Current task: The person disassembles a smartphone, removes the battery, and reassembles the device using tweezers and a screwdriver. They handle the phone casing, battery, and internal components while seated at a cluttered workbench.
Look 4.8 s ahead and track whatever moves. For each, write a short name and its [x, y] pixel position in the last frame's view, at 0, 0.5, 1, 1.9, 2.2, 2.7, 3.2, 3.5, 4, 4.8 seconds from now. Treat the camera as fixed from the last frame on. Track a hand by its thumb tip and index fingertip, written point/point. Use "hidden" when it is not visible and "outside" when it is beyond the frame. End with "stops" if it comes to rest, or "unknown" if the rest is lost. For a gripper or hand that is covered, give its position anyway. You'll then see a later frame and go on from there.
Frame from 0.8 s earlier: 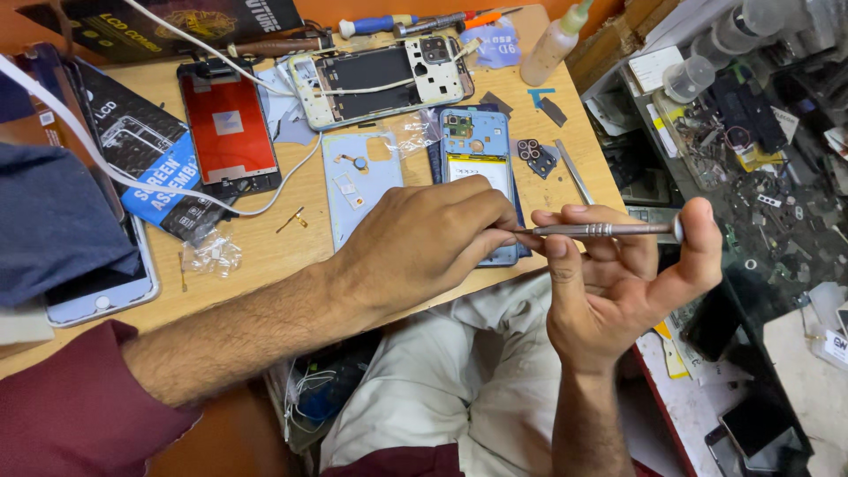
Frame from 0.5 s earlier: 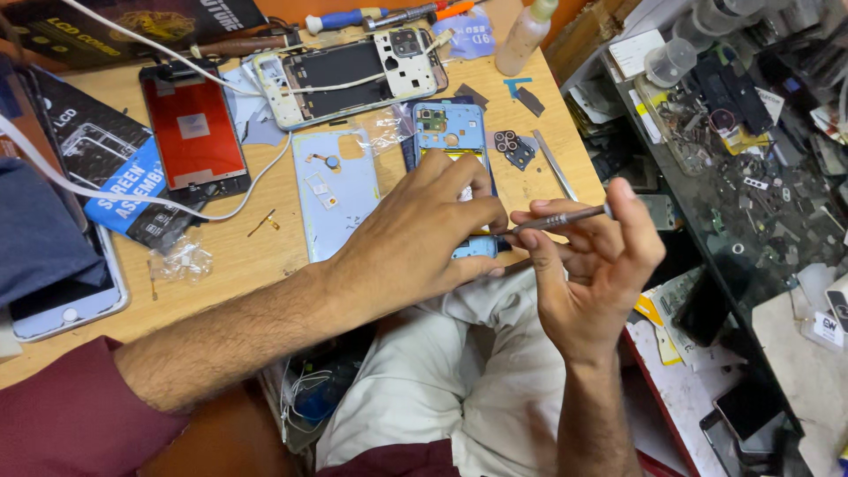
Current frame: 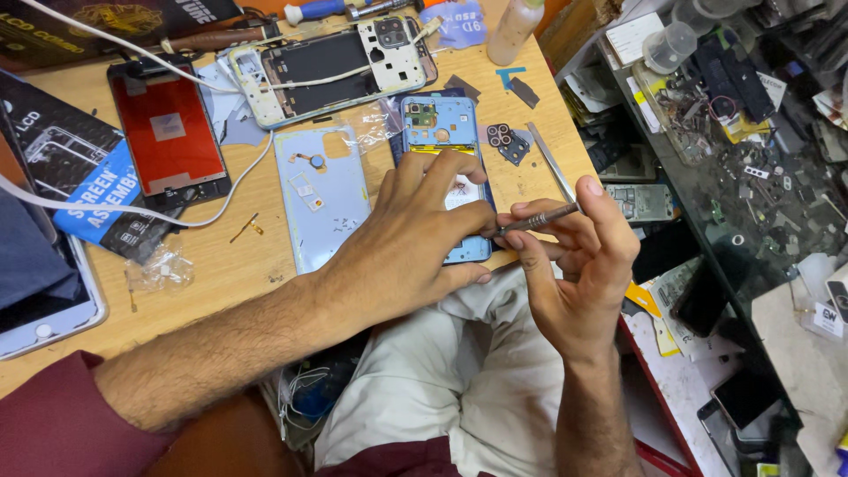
silver precision screwdriver: [537, 220] [538, 257] [536, 237] [532, 204] [530, 209] [571, 218] [586, 207] [585, 218] [551, 236] [482, 221]
left hand: [489, 283]/[487, 228] [441, 277]/[448, 222] [294, 239]/[296, 207] [333, 217]/[333, 213] [346, 238]/[351, 234] [336, 252]/[335, 242] [444, 255]/[413, 247] [468, 258]/[452, 230] [467, 263]/[435, 239] [423, 222]/[419, 209]
right hand: [516, 236]/[586, 187] [488, 242]/[539, 195] [478, 232]/[531, 181] [515, 215]/[572, 178] [510, 227]/[571, 177] [544, 228]/[635, 175] [539, 232]/[674, 162] [532, 233]/[702, 197] [507, 249]/[667, 207] [451, 230]/[528, 201]

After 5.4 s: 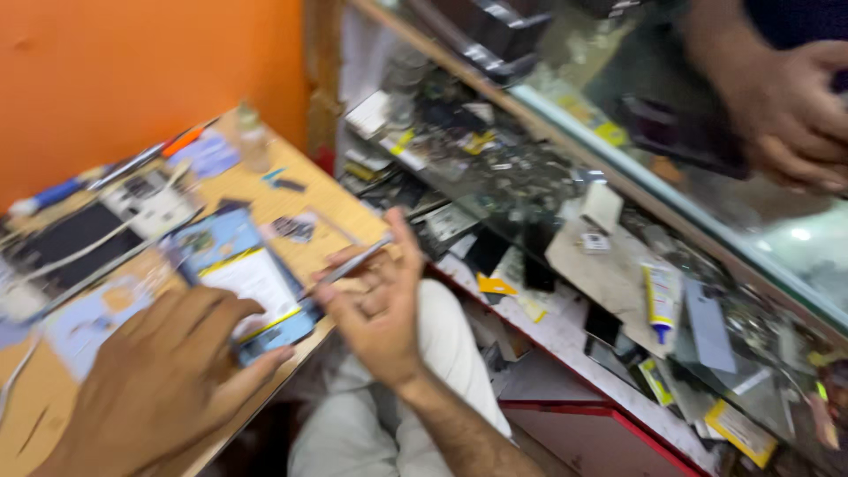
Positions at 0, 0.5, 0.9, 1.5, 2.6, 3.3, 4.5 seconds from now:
silver precision screwdriver: [351, 265] [363, 274] [355, 273] [316, 293] [330, 280] [374, 230] [333, 197]
metal tweezers: [339, 232] [339, 232] [339, 232] [339, 232] [339, 232] [339, 232] [298, 200]
left hand: [284, 358]/[251, 313] [286, 360]/[263, 323] [285, 358]/[260, 323] [287, 359]/[263, 331] [276, 351]/[273, 338] [282, 357]/[280, 329] [292, 376]/[303, 333]
right hand: [327, 296]/[394, 221] [344, 301]/[402, 224] [338, 299]/[389, 221] [323, 305]/[318, 263] [314, 297]/[322, 241] [360, 248]/[382, 184] [315, 201]/[318, 193]

